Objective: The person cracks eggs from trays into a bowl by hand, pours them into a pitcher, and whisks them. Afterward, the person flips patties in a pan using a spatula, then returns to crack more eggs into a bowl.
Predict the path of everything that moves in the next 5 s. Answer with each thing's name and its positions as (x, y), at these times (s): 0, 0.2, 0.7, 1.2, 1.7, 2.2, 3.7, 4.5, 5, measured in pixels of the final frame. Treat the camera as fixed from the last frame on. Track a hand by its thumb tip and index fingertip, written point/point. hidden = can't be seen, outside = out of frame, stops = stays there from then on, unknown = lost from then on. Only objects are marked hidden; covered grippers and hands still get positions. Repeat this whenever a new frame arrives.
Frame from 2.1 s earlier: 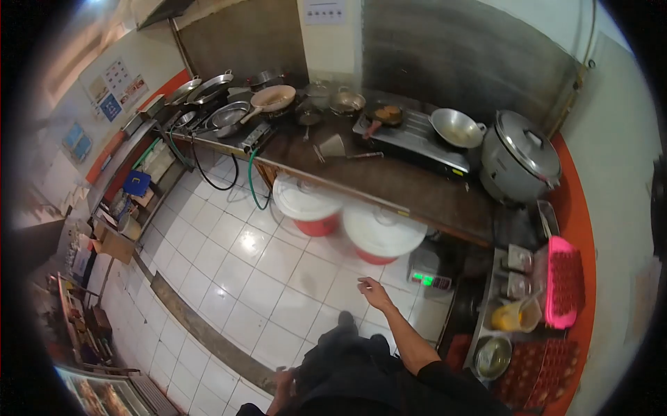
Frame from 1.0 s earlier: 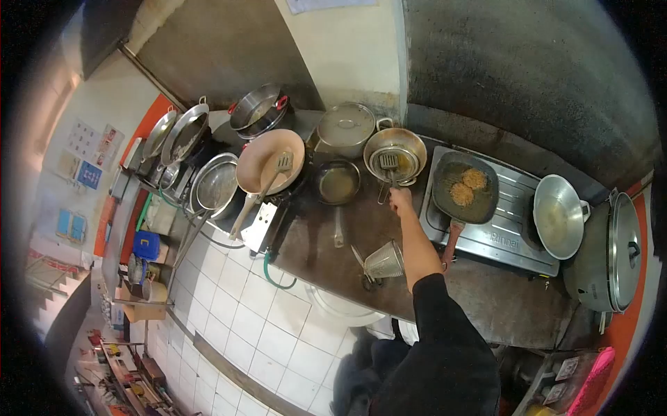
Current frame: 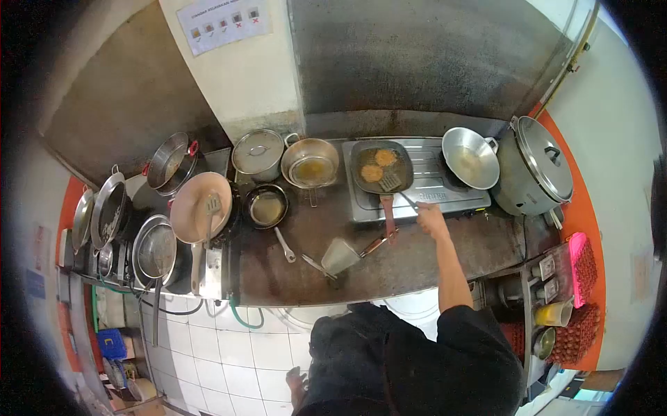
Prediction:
slotted metal spatula: (396, 188) (389, 184) (388, 162) (377, 151) (368, 141) (378, 155) (391, 166) (379, 154) (388, 160)
round brown patty: (371, 173) (371, 173) (362, 157) (358, 152) (359, 151) (370, 169) stops
round brown patty: (386, 157) (386, 157) (386, 157) (386, 157) (386, 157) (386, 157) (365, 155) (359, 148) (371, 157)
left hand: (299, 368)/(299, 366) (310, 366)/(307, 364) stops
right hand: (418, 210)/(417, 202) (408, 213)/(406, 205) (402, 193)/(402, 184) (391, 179)/(391, 169) (392, 168)/(389, 160) (401, 180)/(395, 169) (403, 189)/(404, 183) (397, 179)/(396, 168) (400, 181)/(397, 170)

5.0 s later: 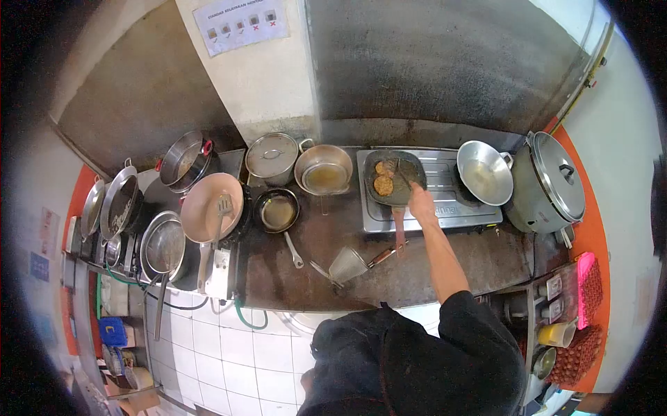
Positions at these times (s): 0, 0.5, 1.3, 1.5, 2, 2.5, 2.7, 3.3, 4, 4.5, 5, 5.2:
slotted metal spatula: (401, 173) (414, 182) (412, 182) (414, 175) (405, 183) (405, 183) (403, 179) (386, 188) (329, 188) (333, 186) (333, 186) hidden
round brown patty: (385, 167) (398, 174) stops
right hand: (413, 194)/(410, 183) (433, 206)/(430, 194) (434, 204)/(430, 191) (431, 203)/(430, 192) (417, 210)/(416, 205) (418, 206)/(420, 206) (416, 203)/(416, 199) (399, 216)/(400, 214) (341, 203)/(341, 201) (406, 332)/(409, 320) (425, 415)/(430, 414) outside

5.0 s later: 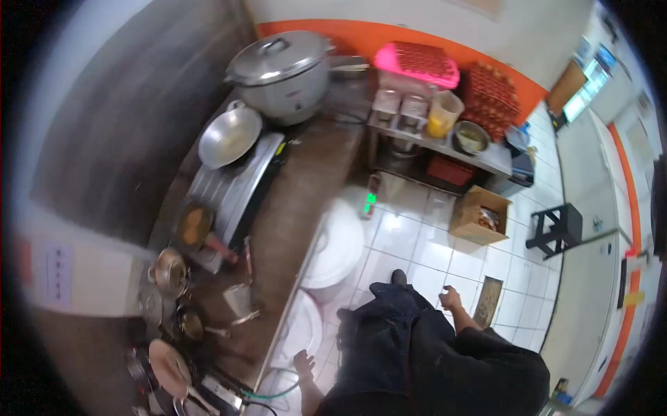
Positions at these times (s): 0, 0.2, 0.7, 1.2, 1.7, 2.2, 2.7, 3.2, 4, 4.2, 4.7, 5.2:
brown egg: hidden (515, 97) (515, 97) (516, 94) (516, 91) (521, 95) (499, 113) (495, 111) (493, 118) (489, 122) (488, 127) hidden
brown egg: hidden (496, 75) (496, 75) (496, 75) (496, 74) (505, 91) (488, 118) (483, 120) (481, 120) (480, 123) (480, 124) hidden
left hand: (303, 351)/(303, 349) (335, 310)/(333, 310) (441, 163)/(433, 159) (500, 70)/(493, 64) (499, 75)/(491, 69) (507, 87)/(502, 85) (491, 113)/(487, 115) (483, 114)/(481, 117) (481, 117)/(478, 120) stops
right hand: (441, 294)/(445, 286) (459, 273)/(464, 265) (520, 158)/(526, 150) (511, 92)/(513, 85) (517, 90)/(518, 89) (523, 94)/(521, 92) (501, 113)/(500, 107) (494, 111)/(493, 108) (489, 114)/(485, 112) (486, 119)/(482, 118) (484, 123)/(481, 124) (483, 126)/(480, 120)

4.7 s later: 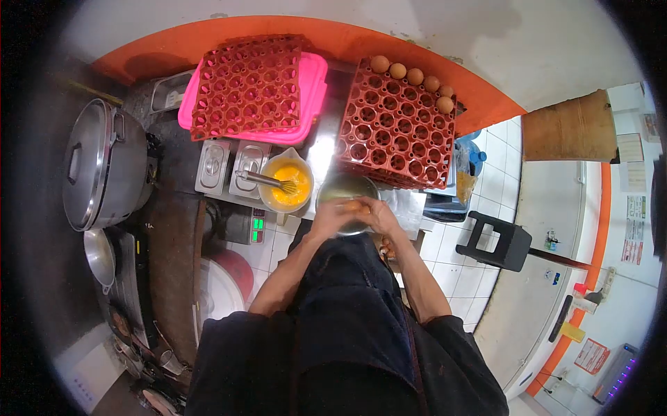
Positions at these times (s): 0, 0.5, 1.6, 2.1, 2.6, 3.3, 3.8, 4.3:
brown egg: (366, 211) hidden (434, 262) (409, 256) (412, 235) (380, 205) (374, 209) (368, 208)
brown egg: (379, 63) (379, 63) (379, 63) (381, 63) (383, 139) (347, 209) (350, 205) (352, 206)
left hand: (355, 214)/(351, 199) (351, 214)/(351, 198) (414, 184)/(411, 170) (388, 71)/(379, 52) (379, 137)/(380, 120) (347, 209)/(347, 198) (350, 204)/(349, 193) (356, 214)/(354, 195)
right hand: (355, 214)/(358, 200) (355, 214)/(354, 197) (423, 253)/(424, 249) (406, 248)/(405, 245) (413, 231)/(412, 222) (364, 208)/(374, 190) (364, 207)/(366, 191) (357, 213)/(361, 197)

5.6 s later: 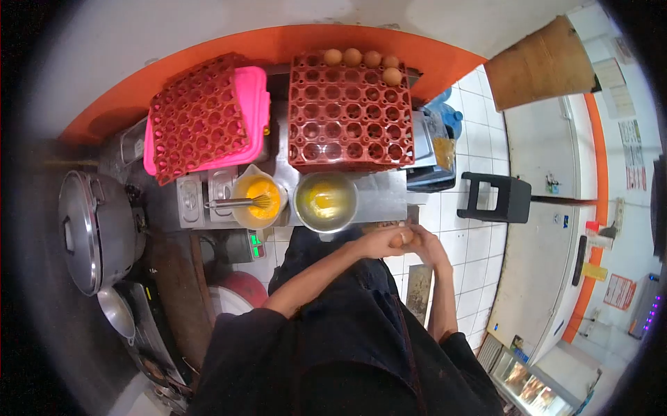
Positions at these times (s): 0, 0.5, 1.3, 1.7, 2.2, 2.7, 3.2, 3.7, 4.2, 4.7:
brown egg: (410, 238) (426, 246) (407, 236) (382, 205) (336, 202) (345, 200) (342, 201) (354, 207) (366, 213) (447, 246)
brown egg: (332, 57) (332, 57) (331, 54) (342, 185) (324, 205) (318, 203) (325, 200) (338, 206) (351, 211) hidden
left hand: (401, 251)/(409, 230) (380, 93)/(370, 81) (335, 62)/(329, 46) (341, 193)/(337, 166) (323, 210)/(322, 197) (314, 204)/(317, 196) (328, 208)/(324, 192) (323, 213)/(326, 193) (353, 221)/(351, 206) (409, 205)/(410, 196)
right hand: (407, 243)/(409, 225) (419, 247)/(425, 229) (400, 228)/(398, 220) (391, 200)/(383, 189) (343, 200)/(350, 181) (342, 194)/(338, 184) (330, 209)/(330, 193) (335, 209)/(330, 192) (358, 219)/(358, 203) (433, 245)/(441, 231)

